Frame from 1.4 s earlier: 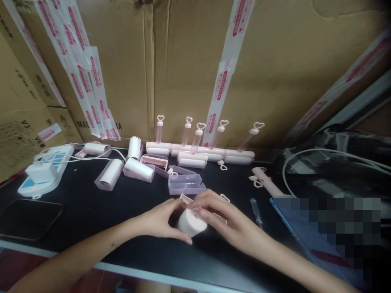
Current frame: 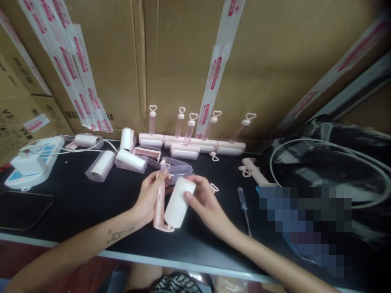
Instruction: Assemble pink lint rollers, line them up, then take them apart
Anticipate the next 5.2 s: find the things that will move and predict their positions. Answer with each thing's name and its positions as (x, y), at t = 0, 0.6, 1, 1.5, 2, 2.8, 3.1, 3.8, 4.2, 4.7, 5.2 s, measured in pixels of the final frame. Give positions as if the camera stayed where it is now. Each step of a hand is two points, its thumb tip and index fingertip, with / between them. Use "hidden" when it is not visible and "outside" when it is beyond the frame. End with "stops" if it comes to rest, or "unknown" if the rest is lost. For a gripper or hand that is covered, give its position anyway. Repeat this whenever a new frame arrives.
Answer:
white lint roll: (179, 203) (189, 211) (193, 215) (196, 220) (203, 212) (189, 198) (181, 224) (174, 242) (175, 242) (175, 248) (175, 229)
pink roller frame: (159, 207) (171, 217) (172, 223) (173, 220) (189, 208) (217, 193) (194, 219) (188, 240) (190, 241) (191, 249) (188, 231)
left hand: (168, 171)/(168, 175) (176, 176)/(179, 180) (181, 180)/(183, 184) (177, 181)/(181, 182) (193, 205)/(183, 182) (181, 208)/(173, 187) (180, 245)/(184, 204) (172, 254)/(171, 225) (174, 253)/(176, 226) (179, 256)/(176, 229) (182, 249)/(180, 214)
right hand: (186, 191)/(187, 180) (188, 192)/(190, 184) (194, 195)/(198, 189) (196, 195)/(196, 190) (194, 198)/(196, 186) (206, 209)/(202, 199) (186, 250)/(185, 217) (182, 259)/(196, 243) (183, 259)/(198, 246) (182, 262)/(196, 253) (179, 237)/(188, 233)

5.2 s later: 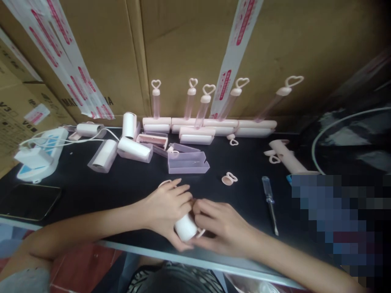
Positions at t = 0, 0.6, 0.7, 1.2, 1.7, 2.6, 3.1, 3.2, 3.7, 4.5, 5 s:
white lint roll: (185, 225) (181, 213) (183, 216) (185, 228) (184, 238) (220, 197) (215, 180) (203, 184) (198, 192) (191, 200) (193, 201)
pink roller frame: (199, 233) (194, 213) (196, 216) (200, 233) (203, 214) (211, 172) (225, 163) (208, 169) (198, 180) (192, 187) (193, 188)
clear purple roller cover: (188, 164) (188, 164) (188, 164) (188, 164) (188, 164) (188, 164) (193, 185) (202, 198) (200, 197) (191, 204) (193, 205)
translucent pink handle tube: (186, 149) (186, 149) (186, 149) (186, 149) (186, 149) (186, 149) (186, 149) (186, 149) (186, 149) (189, 142) (215, 163)
left hand: (193, 248)/(190, 209) (189, 227)/(185, 199) (191, 233)/(184, 204) (194, 249)/(186, 215) (193, 265)/(187, 223) (208, 190)/(211, 158) (185, 196)/(186, 164) (189, 208)/(190, 168) (185, 204)/(181, 175) (177, 207)/(187, 177) (184, 207)/(188, 180)
right hand: (189, 237)/(200, 231) (188, 232)/(194, 212) (190, 232)/(196, 215) (200, 242)/(205, 230) (198, 259)/(206, 243) (212, 208)/(220, 160) (225, 163)/(209, 149) (212, 170)/(198, 158) (203, 184)/(184, 174) (188, 150)/(191, 146) (218, 154)/(218, 148)

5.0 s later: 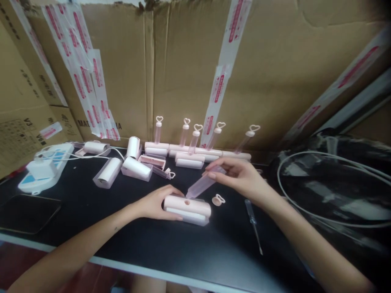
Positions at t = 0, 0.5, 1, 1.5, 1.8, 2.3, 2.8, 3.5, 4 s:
pink roller frame: (188, 204) (185, 205) (189, 205) (195, 212) (198, 211) (199, 211) (197, 212) stops
clear purple roller cover: (188, 220) (188, 219) (194, 220) (193, 226) (193, 224) (192, 224) (190, 224) stops
translucent pink handle tube: (205, 182) (193, 192) (198, 192) (202, 192) (199, 193) (199, 194) (199, 195) (200, 192) (197, 195)
pink heart-loop cap: (218, 200) (218, 200) (218, 200) (218, 200) (231, 177) (202, 183) (203, 187) (206, 179) (208, 177)
left hand: (180, 221)/(184, 198) (181, 220)/(183, 196) (193, 220)/(191, 184) (220, 200)/(207, 195) (216, 201)/(205, 197) (220, 201)/(207, 198) (215, 203)/(212, 200) (214, 201)/(214, 196) (212, 203)/(215, 187)
right hand: (206, 174)/(207, 171) (189, 186)/(190, 189) (187, 184)/(188, 184) (227, 204)/(214, 191) (230, 187)/(229, 179) (215, 181)/(214, 187) (213, 184)/(213, 189) (194, 172)/(187, 178) (181, 173)/(200, 200)

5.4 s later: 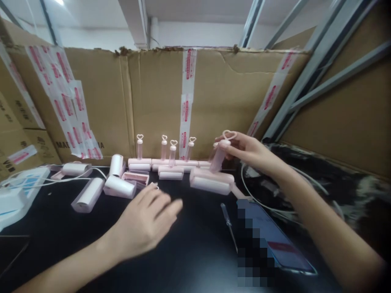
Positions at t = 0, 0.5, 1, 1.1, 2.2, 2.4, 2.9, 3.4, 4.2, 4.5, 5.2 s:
white lint roll: (210, 185) (215, 167) (200, 174) stops
pink roller frame: (212, 175) (216, 160) (200, 168) (197, 170) stops
clear purple roller cover: (210, 190) (215, 171) (200, 177) stops
translucent pink handle tube: (218, 160) (216, 150) (203, 157) stops
pink heart-loop cap: (227, 139) (217, 136) (207, 145) stops
white lint roll: (120, 186) (120, 186) (120, 186) (120, 186) (169, 195) (169, 186) (162, 219) (164, 220) (163, 222) (159, 220) (164, 219)
clear purple roller cover: (119, 194) (119, 194) (119, 194) (119, 194) (167, 200) (165, 197) stops
translucent pink handle tube: (142, 187) (142, 187) (142, 187) (146, 187) (209, 188) (221, 192) (193, 190) (191, 191) (184, 195) stops
round pink end plug: hidden hidden hidden hidden hidden (166, 198) (166, 198) (166, 198) (168, 215) (167, 215) (176, 202)
round pink end plug: hidden hidden hidden hidden hidden (156, 199) (156, 199) (156, 199) (156, 199) (156, 199) (156, 186)
left hand: (169, 220)/(177, 202) (213, 185)/(207, 176) (191, 210)/(196, 184) (162, 203)/(168, 176) (167, 202)/(166, 187) (166, 195)/(165, 182) (168, 234)/(168, 212) (169, 240)/(169, 213) (167, 239)/(168, 212) (167, 244)/(166, 205) (165, 235)/(169, 213)
right hand: (219, 146)/(215, 145) (213, 141)/(213, 138) unknown

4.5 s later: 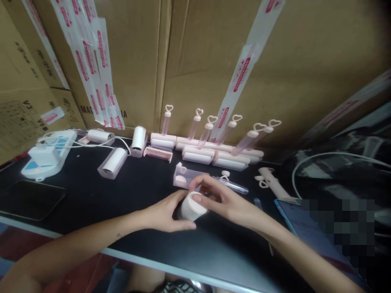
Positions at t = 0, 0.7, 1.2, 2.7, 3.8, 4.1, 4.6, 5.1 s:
white lint roll: (192, 208) (207, 219) (204, 214) (195, 223) (193, 216) (190, 199) (214, 205) (213, 215)
pink roller frame: (158, 153) (158, 153) (158, 153) (158, 153) (186, 140) (225, 181) (219, 205) (214, 223)
round pink end plug: (197, 202) (208, 190) hidden (197, 202) (195, 194) (175, 165) (185, 168) (192, 184)
round pink end plug: (180, 180) (183, 167) (196, 200) hidden hidden hidden hidden hidden
left hand: (195, 231)/(195, 190) (197, 224)/(199, 200) (193, 227)/(196, 193) (194, 228)/(194, 197) (194, 226)/(190, 190) (191, 183)/(177, 169) (207, 190)/(187, 169) (209, 225)/(195, 181)
right hand: (196, 196)/(191, 190) (192, 168)/(188, 171) (194, 195)/(189, 191) (161, 155)/(162, 149) (184, 138)/(190, 121) (223, 168)/(224, 149) (213, 188)/(216, 171) (209, 193)/(211, 182)

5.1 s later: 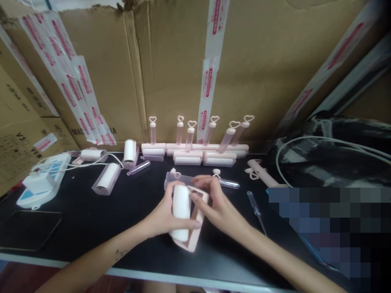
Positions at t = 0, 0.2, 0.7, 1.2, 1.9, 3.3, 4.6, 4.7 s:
white lint roll: (180, 212) (178, 211) (173, 227) (175, 227) (175, 204) (183, 201) (193, 215) (193, 215)
clear purple roller cover: (181, 180) (181, 180) (181, 180) (181, 180) (181, 180) (184, 205) (193, 220) (193, 220)
translucent pink handle tube: (228, 183) (228, 183) (228, 183) (228, 183) (228, 183) (228, 183) (200, 188) (199, 190)
pink roller frame: (197, 221) (184, 228) (175, 244) (175, 241) (187, 204) (177, 193) (192, 206) (191, 206)
round pink end plug: (181, 187) (185, 193) (185, 215) (187, 215) (179, 190) hidden hidden hidden
left hand: (198, 225)/(183, 184) (190, 237)/(185, 190) (180, 256)/(180, 219) (183, 253)/(183, 216) (190, 218)/(186, 196) (178, 208)/(173, 185) (183, 223)/(185, 197) (182, 222)/(185, 196)
right hand: (195, 193)/(195, 183) (196, 204)/(186, 194) (193, 222)/(196, 226) (193, 223)/(194, 223) (196, 221)/(189, 188) (181, 195)/(173, 183) (200, 187)/(199, 183) (197, 189)/(198, 185)

